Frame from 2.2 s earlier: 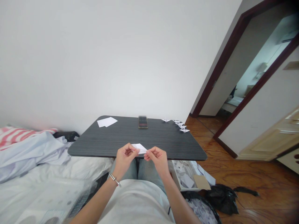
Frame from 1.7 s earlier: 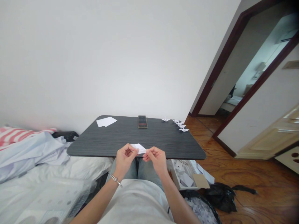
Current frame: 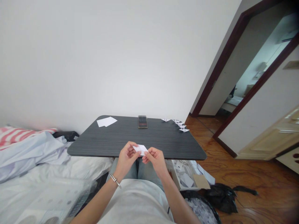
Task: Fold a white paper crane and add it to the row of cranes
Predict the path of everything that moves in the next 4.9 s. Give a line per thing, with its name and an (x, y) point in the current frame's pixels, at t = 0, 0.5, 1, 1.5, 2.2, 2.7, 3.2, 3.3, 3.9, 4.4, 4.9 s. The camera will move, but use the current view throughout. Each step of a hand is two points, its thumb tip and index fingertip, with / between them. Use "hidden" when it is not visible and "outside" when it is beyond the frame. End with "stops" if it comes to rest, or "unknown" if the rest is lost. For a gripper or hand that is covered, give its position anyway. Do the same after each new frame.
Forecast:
left hand: (141, 152)/(138, 148) (142, 153)/(140, 150) (142, 154)/(142, 150) (143, 156)/(142, 149) (143, 155)/(144, 146) (142, 156)/(141, 146) (141, 155)/(140, 145) (141, 154)/(139, 145) (138, 152)/(137, 143) (142, 154)/(139, 143) (139, 152)/(132, 135)

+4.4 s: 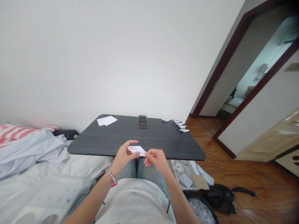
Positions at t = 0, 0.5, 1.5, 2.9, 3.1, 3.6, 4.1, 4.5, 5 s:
partly folded white paper crane: (138, 151) (139, 150) (138, 149) (141, 153) stops
left hand: (141, 153)/(139, 142) (138, 151)/(132, 134) (138, 150)/(138, 150) (142, 153)/(143, 149) (143, 153)/(143, 151) (141, 153)/(142, 153) stops
right hand: (145, 153)/(145, 159) (146, 152)/(146, 158) (146, 152)/(145, 152) (144, 152)/(145, 151) (144, 153)/(144, 152) (145, 153)/(145, 153) (145, 154)/(145, 155) (146, 153)/(145, 153) (147, 152)/(148, 152)

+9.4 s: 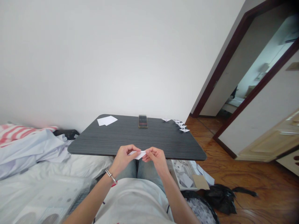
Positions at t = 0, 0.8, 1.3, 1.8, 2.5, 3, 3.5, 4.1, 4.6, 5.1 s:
left hand: (140, 153)/(140, 153) (140, 152)/(139, 152) (140, 152)/(140, 153) (140, 149)/(140, 146) (140, 151)/(138, 148) (140, 151)/(139, 145) stops
right hand: (146, 150)/(144, 153) (150, 148)/(144, 151) (146, 151)/(145, 154) (146, 151)/(146, 154) (146, 151)/(145, 153) (143, 154)/(143, 157) stops

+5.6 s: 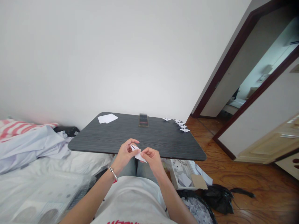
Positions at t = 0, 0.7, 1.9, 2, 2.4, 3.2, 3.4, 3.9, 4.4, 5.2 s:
partly folded white paper crane: (138, 153) (134, 149) (135, 148) (135, 148) (135, 147) (137, 149) stops
left hand: (141, 150)/(139, 143) (136, 145)/(133, 138) (136, 143)/(134, 138) (135, 143)/(134, 138) (135, 142)/(133, 137) (136, 143)/(135, 139) (134, 142)/(135, 139) (135, 144)/(133, 138) (139, 148)/(137, 141) (136, 144)/(136, 139)
right hand: (140, 153)/(141, 155) (141, 155)/(141, 157) (143, 151)/(141, 156) (143, 151)/(141, 155) (143, 151)/(142, 155) (144, 150)/(143, 153) (145, 150)/(144, 154) (146, 150)/(144, 153) (144, 150)/(144, 153) (149, 148)/(146, 149)

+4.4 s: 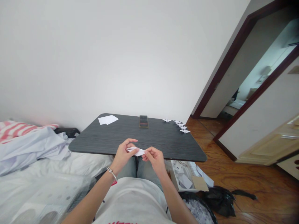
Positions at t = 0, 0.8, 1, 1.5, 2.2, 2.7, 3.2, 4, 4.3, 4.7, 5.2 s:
left hand: (139, 149)/(138, 142) (136, 145)/(136, 140) (136, 145)/(136, 140) (140, 148)/(141, 145) (142, 154)/(142, 154) (140, 150)/(139, 151) (139, 148)/(138, 150) stops

